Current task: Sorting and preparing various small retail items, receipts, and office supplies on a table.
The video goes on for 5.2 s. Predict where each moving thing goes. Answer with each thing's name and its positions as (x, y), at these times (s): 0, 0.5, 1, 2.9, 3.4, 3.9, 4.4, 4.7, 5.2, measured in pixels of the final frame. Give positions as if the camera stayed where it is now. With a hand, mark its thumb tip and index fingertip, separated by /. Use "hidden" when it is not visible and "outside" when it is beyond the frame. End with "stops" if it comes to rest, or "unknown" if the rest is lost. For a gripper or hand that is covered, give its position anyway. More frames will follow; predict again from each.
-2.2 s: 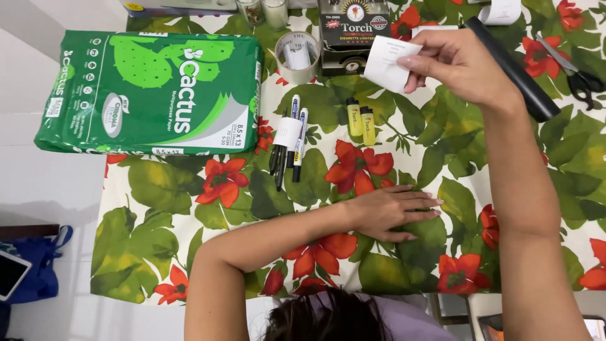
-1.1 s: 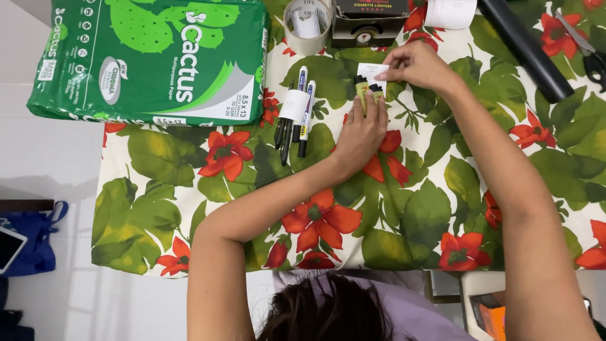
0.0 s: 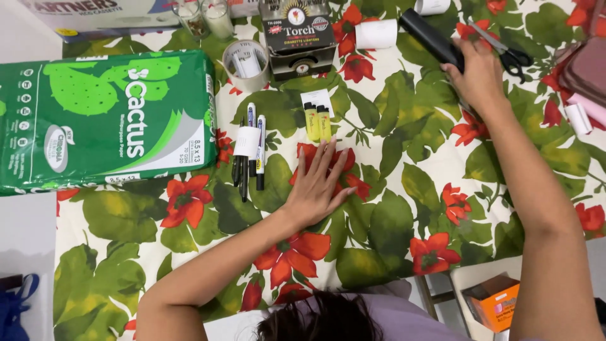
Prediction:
black roll: (439, 45) outside outside outside stops
left hand: (355, 191)/(346, 150) (357, 192)/(350, 152) (357, 191)/(352, 153) (354, 195)/(352, 163) (352, 196)/(349, 165) (356, 196)/(355, 163) stops
right hand: (445, 66)/(455, 40) outside (516, 10)/(520, 2) unknown

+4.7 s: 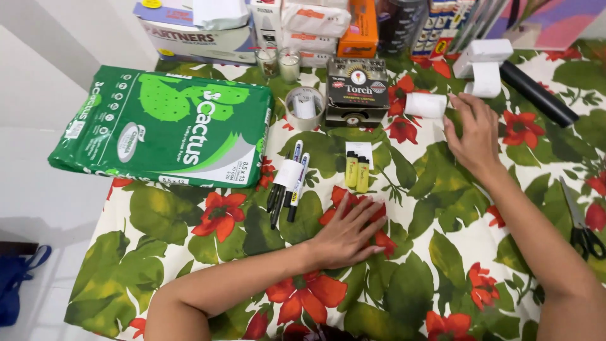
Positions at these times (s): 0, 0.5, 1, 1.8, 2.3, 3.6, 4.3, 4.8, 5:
right hand: (448, 119)/(453, 98) (443, 123)/(455, 100) (437, 124)/(459, 95) (432, 108)/(437, 98) (432, 109)/(440, 93) (434, 111)/(440, 94) (434, 112)/(440, 94) (430, 108)/(448, 100) (429, 109)/(446, 97)

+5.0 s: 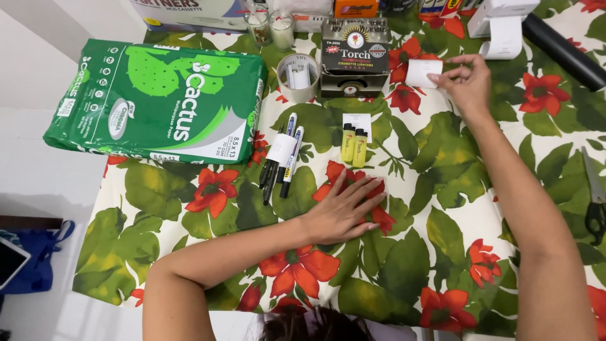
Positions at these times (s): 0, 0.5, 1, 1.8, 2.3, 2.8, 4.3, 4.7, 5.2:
curled stack of white receipts: (424, 73) (407, 41) (327, 51) (347, 60) (350, 62) (351, 63) (323, 53) (326, 58) (354, 67)
single curled white receipt: hidden hidden hidden hidden hidden hidden (486, 55) (498, 87) (498, 87)
left hand: (376, 229)/(386, 193) (367, 151)/(374, 114) (332, 51)/(341, 32) (327, 60)/(329, 54) (331, 62)/(350, 54) (331, 64)/(349, 59) (314, 55)/(320, 41) (316, 58)/(319, 47) (343, 69)/(361, 49)
right hand: (432, 76)/(452, 62) (409, 55)/(433, 16) (354, 70)/(384, 43) (373, 74)/(391, 52) (379, 71)/(395, 52) (380, 74)/(398, 56) (493, 55)/(504, 46) (504, 67)/(531, 62) (381, 86)/(400, 63)

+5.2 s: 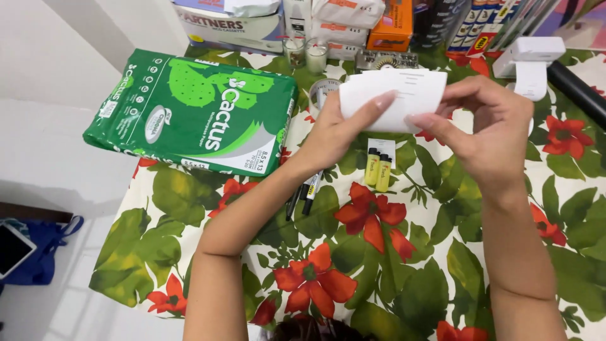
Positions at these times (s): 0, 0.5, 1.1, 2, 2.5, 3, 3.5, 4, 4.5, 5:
curled stack of white receipts: (394, 99) (398, 100) (399, 101) (400, 102) (377, 89) (449, 110) (443, 123) stops
left hand: (387, 101)/(400, 84) (385, 101)/(409, 96) (391, 109)/(411, 92) (392, 111)/(412, 93) (374, 98)/(380, 60) (384, 98)/(371, 51) (358, 86)/(373, 68) (360, 97)/(371, 78) (350, 85)/(361, 69) (379, 108)/(382, 74)
right hand: (416, 118)/(435, 99) (421, 116)/(448, 101) (419, 117)/(448, 104) (420, 119)/(448, 105) (386, 105)/(391, 86) (450, 111)/(452, 112) (440, 83)/(456, 85) (387, 46)/(401, 18) (400, 38)/(405, 19) (400, 40)/(406, 21)

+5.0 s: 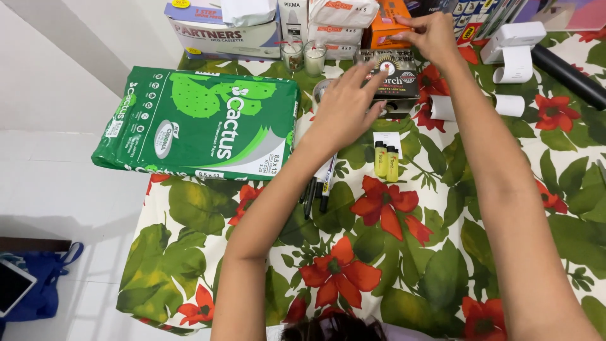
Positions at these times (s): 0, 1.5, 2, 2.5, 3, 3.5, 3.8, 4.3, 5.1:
orange battery box: (390, 26) (433, 50) (435, 87) (355, 131) (348, 152) (364, 151) (400, 189) (478, 194) (475, 196)
black Torch lighter box: (389, 82) (389, 82) (389, 82) (389, 82) (388, 69) (400, 93) stops
left hand: (385, 103)/(384, 71) (372, 102)/(388, 78) (378, 125)/(386, 97) (314, 121)/(353, 112) (319, 143)/(328, 130) (337, 137)/(344, 120) (381, 142)/(401, 139) (414, 200)/(421, 143) (434, 217)/(427, 141)
right hand: (393, 37)/(396, 19) (434, 27)/(440, 2) (457, 99)/(465, 86) (402, 129)/(407, 86) (395, 87)/(401, 56) (377, 148)/(385, 101) (425, 210)/(396, 125) (467, 219)/(469, 160) (469, 211)/(446, 176)

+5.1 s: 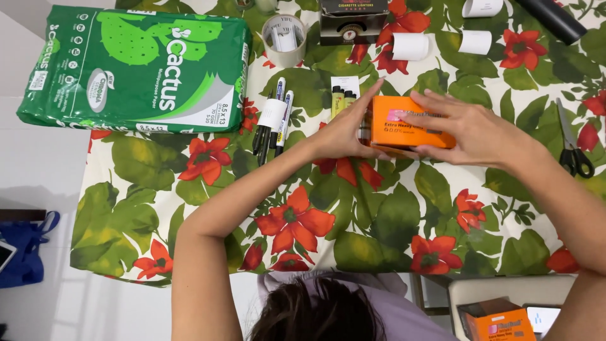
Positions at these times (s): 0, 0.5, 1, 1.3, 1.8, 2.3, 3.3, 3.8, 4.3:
carded battery packs: hidden (428, 123) (428, 123) (428, 123) (428, 123) (428, 123) (412, 112) (435, 102) (545, 64)
left hand: (388, 159)/(383, 77) (385, 138)/(394, 106) (388, 158)/(393, 136) (397, 159)/(411, 144) (358, 149)/(385, 151) (367, 159)/(379, 155) (369, 161)/(378, 148) (375, 155)/(374, 122) (408, 154)/(391, 80)
right hand: (423, 150)/(402, 115) (446, 48)/(459, 33) (450, 140)/(447, 130) (447, 150)/(452, 128) (425, 162)/(420, 146) (417, 160)/(415, 151) (413, 121)/(413, 107) (445, 102)/(447, 84) (559, 42)/(581, 40)

